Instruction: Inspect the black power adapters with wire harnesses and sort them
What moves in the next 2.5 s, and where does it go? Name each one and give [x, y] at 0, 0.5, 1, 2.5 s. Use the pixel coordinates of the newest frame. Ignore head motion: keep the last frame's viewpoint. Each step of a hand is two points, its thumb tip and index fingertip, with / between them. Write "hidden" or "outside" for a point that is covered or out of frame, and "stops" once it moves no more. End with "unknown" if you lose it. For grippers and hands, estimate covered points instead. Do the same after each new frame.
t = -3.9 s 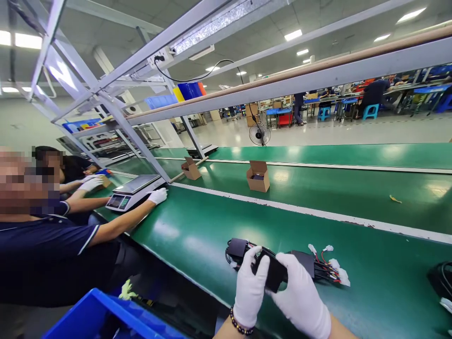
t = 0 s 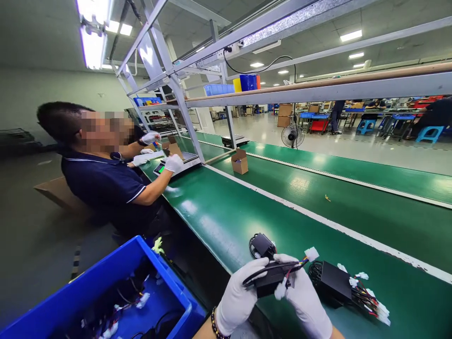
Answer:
black power adapter with wire harness: [269, 279] [272, 295] [267, 293] [311, 322]
left hand: [264, 283]/[266, 268] [260, 293]/[270, 271] [252, 295]/[262, 274] [306, 331]/[307, 315]
right hand: [276, 283]/[276, 257] [275, 271]/[272, 280] [273, 279]/[270, 279] [309, 331]/[314, 281]

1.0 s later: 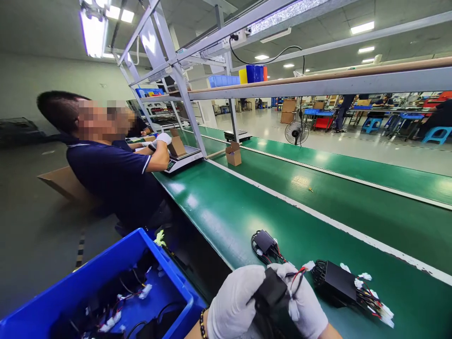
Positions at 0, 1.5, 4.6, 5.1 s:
black power adapter with wire harness: [270, 292] [303, 319] outside outside
stack of black power adapters with wires: [339, 282] [339, 282] outside outside
left hand: [255, 293]/[267, 273] [311, 333]/[313, 316] unknown
right hand: [278, 278]/[274, 278] [313, 332]/[321, 283] outside outside

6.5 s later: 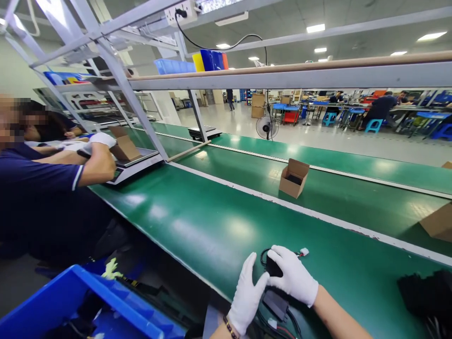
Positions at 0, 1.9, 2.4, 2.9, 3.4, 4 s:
black power adapter with wire harness: [274, 266] [316, 262] [324, 258] [317, 262] [310, 270] [311, 289]
left hand: [263, 274]/[255, 256] [331, 286]/[314, 252] unknown
right hand: [270, 278]/[267, 258] [322, 278]/[315, 253] [347, 261]/[315, 269] [333, 264]/[312, 254] [311, 282]/[322, 254] [327, 280]/[345, 264]

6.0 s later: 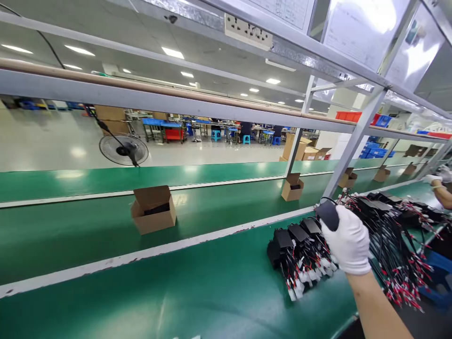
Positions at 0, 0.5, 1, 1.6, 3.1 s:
black power adapter with wire harness: [328, 215] [312, 223] hidden hidden hidden
right hand: [322, 220]/[327, 211] [309, 223]/[319, 222] [305, 221]/[312, 213] outside outside

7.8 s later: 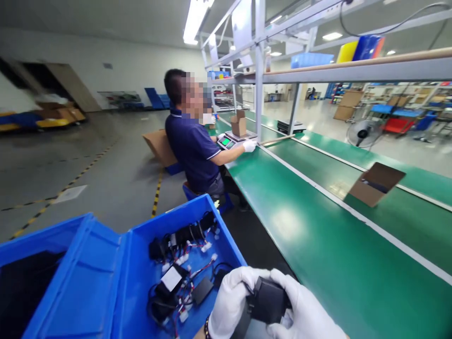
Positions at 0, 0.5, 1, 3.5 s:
black power adapter with wire harness: [269, 301] outside outside hidden
left hand: [257, 281]/[256, 289] [327, 325]/[335, 337] unknown
right hand: [275, 326]/[268, 274] outside/[331, 320] outside unknown

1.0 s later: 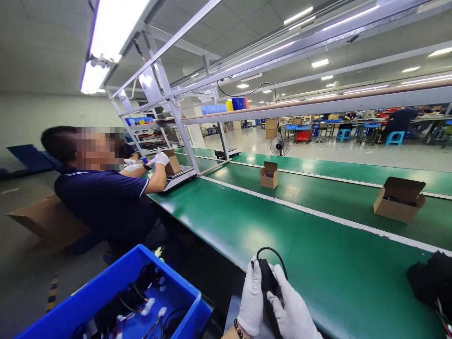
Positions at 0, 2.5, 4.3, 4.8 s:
black power adapter with wire harness: [269, 284] hidden [451, 262] outside

